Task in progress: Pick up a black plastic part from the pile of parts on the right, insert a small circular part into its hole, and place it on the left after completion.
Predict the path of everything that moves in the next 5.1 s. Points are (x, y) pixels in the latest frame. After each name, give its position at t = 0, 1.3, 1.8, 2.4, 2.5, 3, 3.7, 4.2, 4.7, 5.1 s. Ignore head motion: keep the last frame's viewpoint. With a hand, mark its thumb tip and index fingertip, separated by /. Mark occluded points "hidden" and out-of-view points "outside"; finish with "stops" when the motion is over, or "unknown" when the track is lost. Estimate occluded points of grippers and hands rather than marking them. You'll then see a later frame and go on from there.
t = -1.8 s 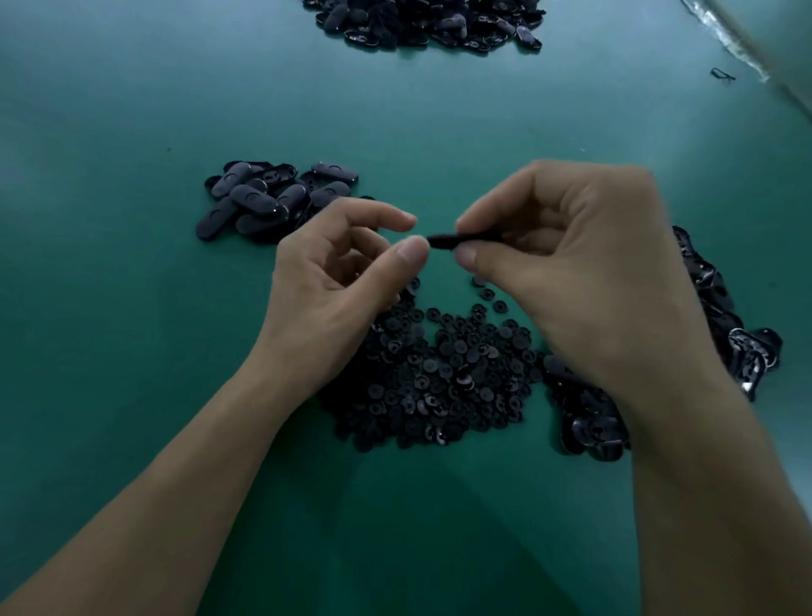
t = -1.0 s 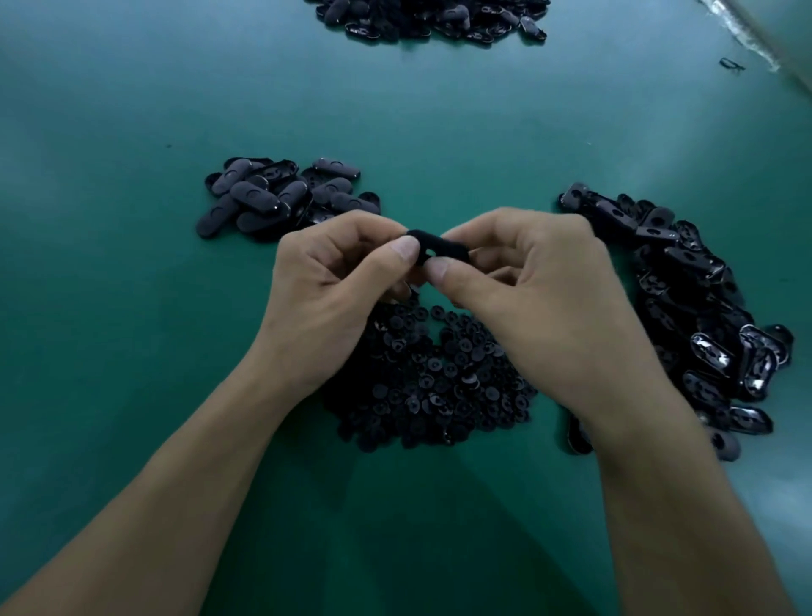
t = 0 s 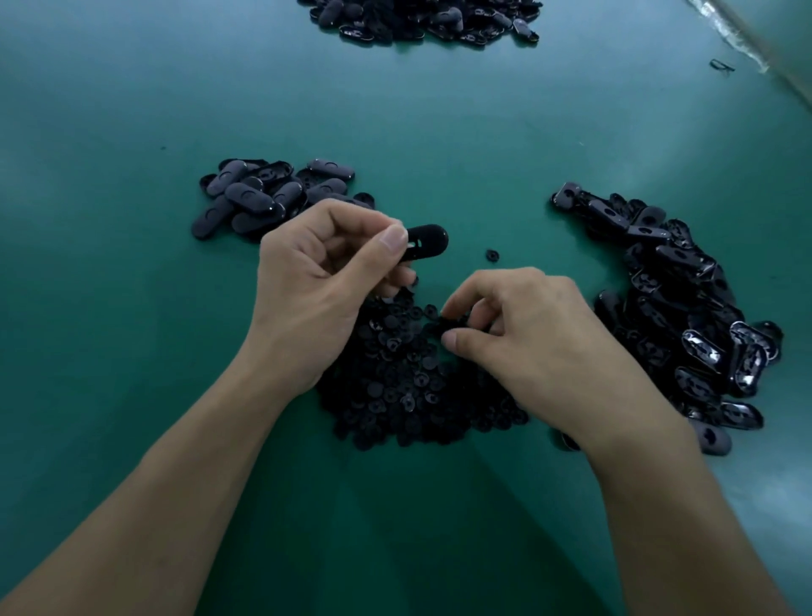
black oval plastic part: (416, 243) (387, 253) (423, 268) (445, 284) (445, 283) (442, 287) (429, 276) (438, 287) stops
small black round insert: hidden (439, 307) (477, 303) (463, 301) (459, 296) (451, 295) hidden hidden hidden hidden
left hand: (403, 228)/(397, 230) (427, 256)/(419, 240) (427, 264)/(406, 251) (439, 290)/(439, 268) (438, 293)/(440, 274) (439, 295)/(442, 278) (438, 289)/(433, 259) (440, 296)/(446, 261) stops
right hand: (435, 333)/(444, 319) (437, 308)/(449, 314) (479, 297)/(479, 280) (460, 308)/(465, 279) (461, 305)/(466, 288) (456, 296)/(450, 292) (446, 301)/(436, 277) (452, 302)/(456, 260) (447, 307)/(452, 284) (448, 300)/(449, 283)

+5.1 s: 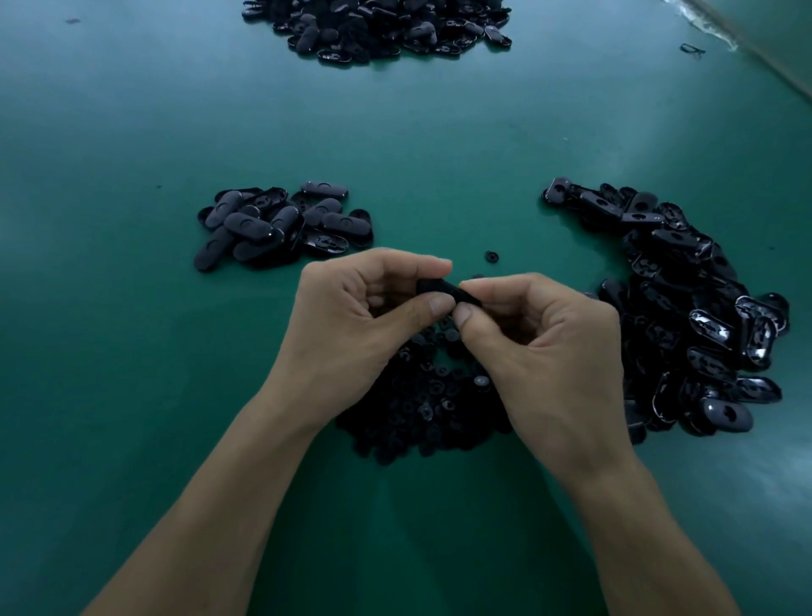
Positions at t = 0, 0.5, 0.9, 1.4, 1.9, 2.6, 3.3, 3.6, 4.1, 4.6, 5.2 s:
black oval plastic part: (449, 295) (446, 291) (447, 296) (442, 296) (315, 215) (269, 232) stops
black oval plastic part: hidden hidden hidden hidden hidden (593, 296) (437, 277) (438, 277) (495, 252) (418, 266) (413, 266)
left hand: (447, 302)/(449, 265) (447, 298)/(445, 262) (448, 303)/(452, 267) (444, 304)/(444, 279) (330, 227)/(324, 199) (372, 241)/(346, 181) (451, 285)/(447, 263) (445, 284)/(443, 255) (442, 277)/(430, 231) (423, 258)/(427, 248) (403, 242)/(417, 242)
right hand: (454, 304)/(453, 288) (455, 299)/(457, 278) (456, 303)/(456, 296) (458, 299)/(454, 279) (537, 301)/(563, 253) (536, 272)/(544, 271) (449, 263)/(457, 255) (466, 265)/(453, 272) (514, 233)/(504, 239) (437, 268)/(436, 280) (415, 261)/(405, 253)

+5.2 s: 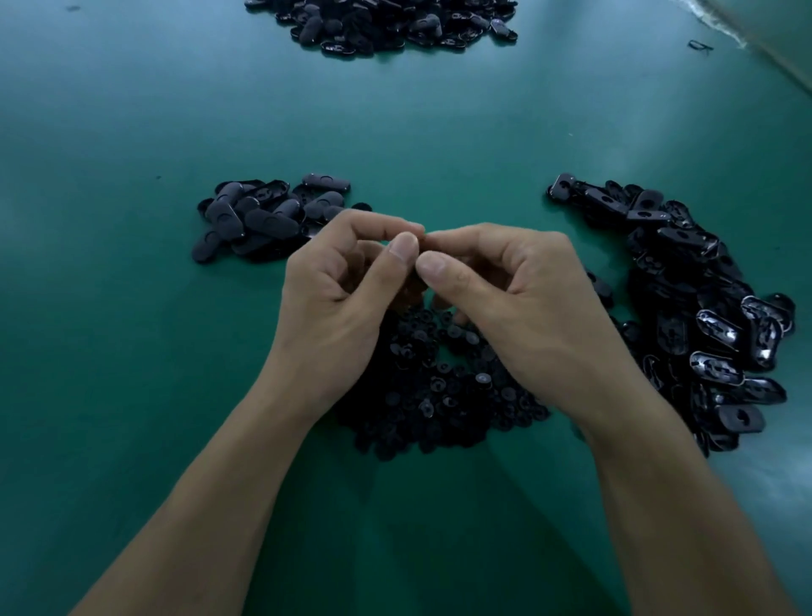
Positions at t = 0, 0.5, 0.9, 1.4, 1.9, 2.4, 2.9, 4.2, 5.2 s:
black oval plastic part: (416, 260) (403, 263) (404, 266) (399, 265) (403, 265) (398, 265) (408, 276) (423, 235) (405, 246)
black oval plastic part: hidden hidden hidden hidden (417, 256) (513, 249) hidden hidden hidden
left hand: (406, 236)/(421, 236) (393, 240)/(422, 236) (383, 253)/(418, 241) (381, 253)/(414, 228) (385, 259)/(418, 219) (370, 262)/(405, 231) (389, 278)/(404, 265) (410, 248)/(415, 213) (412, 244)/(423, 221)
right hand: (419, 255)/(409, 247) (404, 261)/(405, 273) (386, 287)/(411, 275) (409, 263)/(415, 270) (427, 263)/(410, 236) (513, 250)/(508, 239) (504, 248)/(492, 240) (432, 318)/(440, 302) (432, 316)/(434, 307)

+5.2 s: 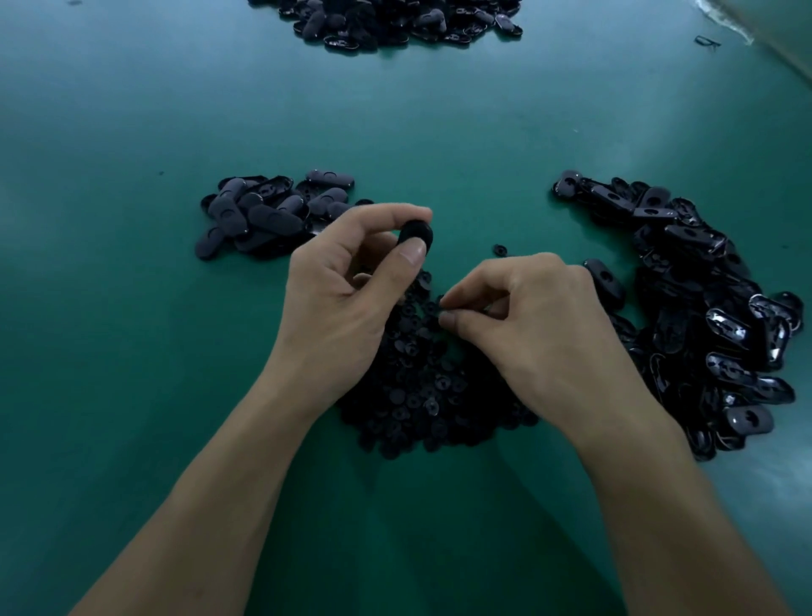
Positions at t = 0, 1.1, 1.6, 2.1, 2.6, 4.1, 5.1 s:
black oval plastic part: (411, 243) (424, 246) (424, 251) (430, 259) (429, 258) (440, 267) (390, 228)
small black round insert: (441, 306) (442, 316) (446, 301) (441, 259) (437, 262) hidden hidden
left hand: (419, 240)/(430, 217) (413, 242)/(410, 230) (414, 248)/(412, 229) (425, 262)/(414, 253) (428, 267)/(423, 251) (437, 270)/(433, 244) (389, 235)/(377, 222)
right hand: (438, 314)/(440, 305) (442, 319)/(444, 318) (446, 296)/(449, 312) (445, 256)/(433, 257) (439, 261)/(428, 256) (449, 271)/(446, 256) (510, 248)/(495, 219)

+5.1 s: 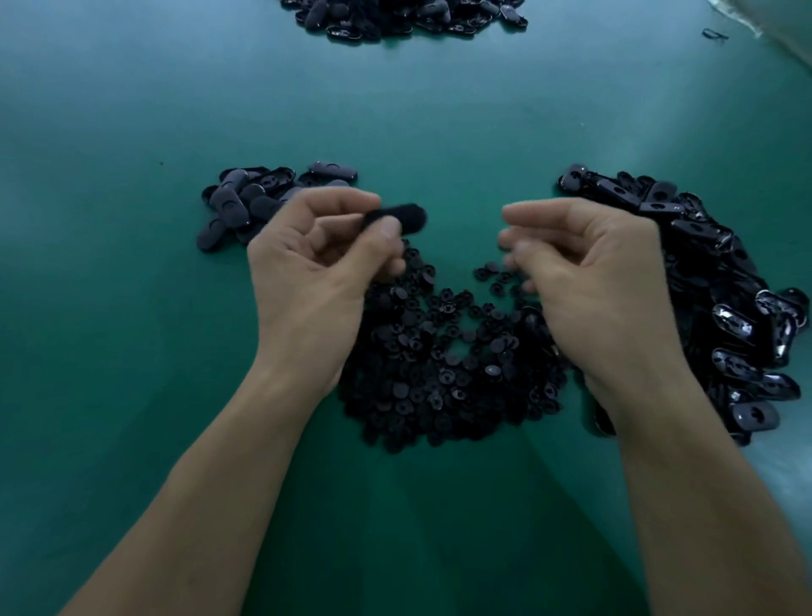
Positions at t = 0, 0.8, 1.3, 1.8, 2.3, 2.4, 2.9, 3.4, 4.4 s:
black oval plastic part: hidden (517, 262) (494, 230) (440, 234) (431, 239) (432, 241) (432, 226) (426, 228) (425, 233)
left hand: (393, 227)/(381, 212) (380, 218)/(380, 198) (432, 232)/(431, 206) (441, 240)/(438, 240) (432, 230)/(432, 211) (432, 234)/(429, 219) (411, 221)/(413, 205) stops
right hand: (515, 240)/(501, 211) (508, 255)/(514, 257) (475, 231)/(487, 220) (441, 242)/(446, 208) (444, 237)/(444, 267) (444, 240)/(449, 255) (431, 316)/(443, 291) (447, 269)/(451, 282) (417, 303)/(432, 297)

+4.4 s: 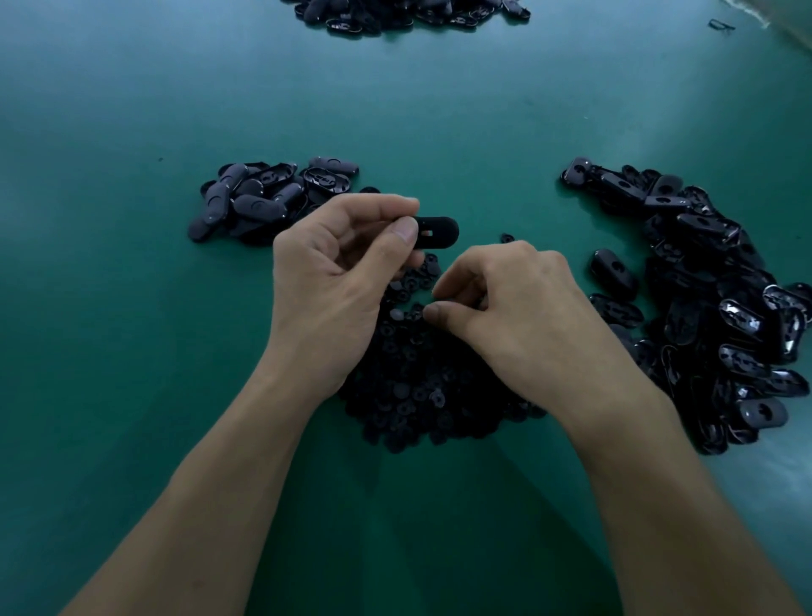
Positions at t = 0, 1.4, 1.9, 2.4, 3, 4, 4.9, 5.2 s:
black oval plastic part: (426, 232) (433, 242) (435, 243) (434, 240) (436, 240) (438, 250) (430, 252) (433, 254)
small black round insert: (428, 305) (439, 240) (442, 248) (446, 241) hidden hidden hidden hidden
left hand: (408, 225)/(415, 206) (434, 246)/(436, 222) (431, 245)/(432, 224) (436, 259)/(439, 227) (437, 257)/(440, 226) (449, 257)/(438, 222) (434, 254)/(430, 229) (433, 250)/(435, 226)
right hand: (418, 303)/(434, 296) (445, 240)/(432, 233) (448, 241)/(429, 237) (450, 238)/(442, 235) (448, 239)/(457, 245) (450, 250)/(439, 235) (464, 234)/(455, 216) (503, 265)/(507, 238)

